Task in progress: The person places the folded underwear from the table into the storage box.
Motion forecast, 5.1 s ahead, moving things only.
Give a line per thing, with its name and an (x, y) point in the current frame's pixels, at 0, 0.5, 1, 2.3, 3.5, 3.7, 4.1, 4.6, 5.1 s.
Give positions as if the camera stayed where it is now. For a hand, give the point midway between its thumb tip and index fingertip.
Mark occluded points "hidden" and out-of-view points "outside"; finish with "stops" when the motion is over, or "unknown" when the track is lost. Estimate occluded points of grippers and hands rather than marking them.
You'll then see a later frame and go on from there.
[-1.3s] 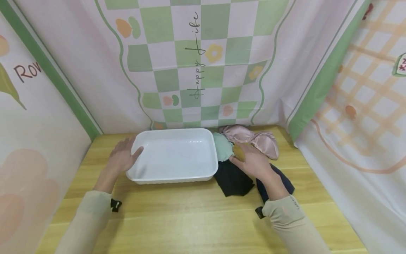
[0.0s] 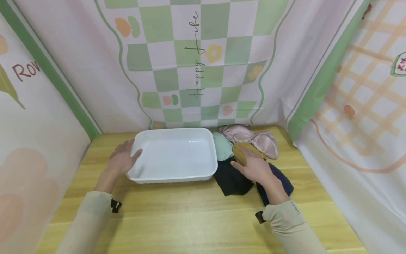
black folded underwear: (232, 179) (232, 179) (232, 179) (232, 179) (230, 171) (231, 171) (235, 164) (230, 154) (216, 148)
right hand: (243, 154) (243, 158) (242, 161) (243, 167) (244, 177) (245, 175) (248, 170) (243, 161) (231, 156)

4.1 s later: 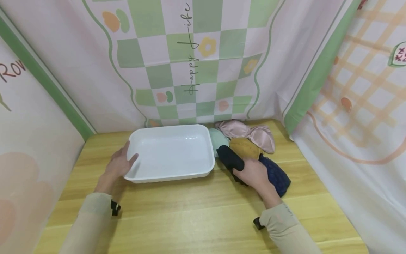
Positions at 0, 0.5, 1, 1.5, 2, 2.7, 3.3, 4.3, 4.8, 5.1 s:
black folded underwear: (232, 161) (227, 151) (213, 145) (201, 145) (188, 148) (183, 160) (184, 162) (188, 163) stops
right hand: (246, 166) (240, 158) (228, 153) (218, 151) (206, 152) (200, 161) (199, 161) (207, 154) (218, 154) (222, 154)

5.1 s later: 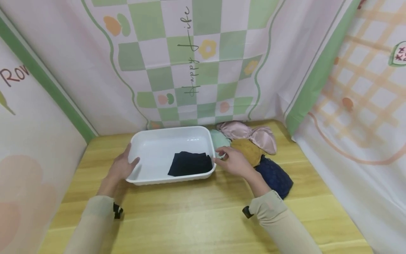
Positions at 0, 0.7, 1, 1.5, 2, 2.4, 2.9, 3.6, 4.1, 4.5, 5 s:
navy blue folded bra: (277, 178) (277, 178) (277, 178) (277, 178) (277, 178) (277, 178) (277, 178) (277, 178) (269, 181) stops
right hand: (223, 155) (231, 155) (236, 155) (243, 157) (253, 161) (260, 164) (267, 168) (277, 172) (283, 176) (284, 183) (283, 183)

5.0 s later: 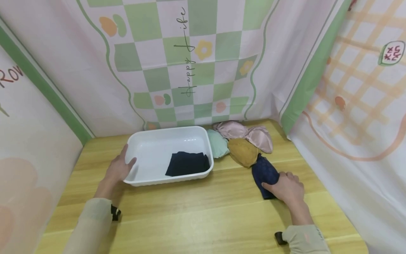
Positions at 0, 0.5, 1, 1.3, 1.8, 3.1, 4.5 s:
navy blue folded bra: (266, 175) (268, 173) (274, 169) (274, 165) (266, 159) (247, 150) (218, 143)
right hand: (280, 181) (281, 181) (285, 178) (284, 175) (276, 169) (259, 154) (232, 148)

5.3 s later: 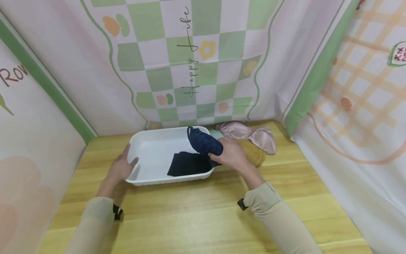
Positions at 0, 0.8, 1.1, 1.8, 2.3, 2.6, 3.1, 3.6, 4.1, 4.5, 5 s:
navy blue folded bra: (206, 143) (192, 148) (189, 154) (187, 161) stops
right hand: (221, 150) (209, 153) (206, 158) (203, 159) (204, 150) (207, 148) (213, 146) (216, 144) (223, 144) (229, 142) (236, 140)

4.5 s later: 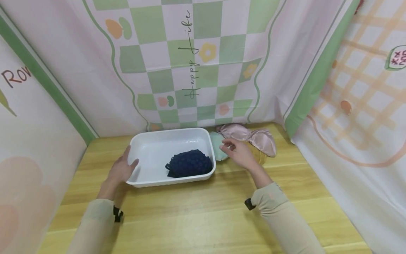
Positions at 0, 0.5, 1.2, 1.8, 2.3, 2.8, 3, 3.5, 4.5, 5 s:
mustard yellow folded bra: (256, 154) (256, 154) (256, 154) (256, 154) (256, 154) (256, 154) (246, 152) (246, 150) (248, 148) (251, 146)
right hand: (229, 144) (236, 142) (245, 142) (251, 143) (255, 144) (259, 148) (259, 151) (258, 153) (257, 157) (259, 157)

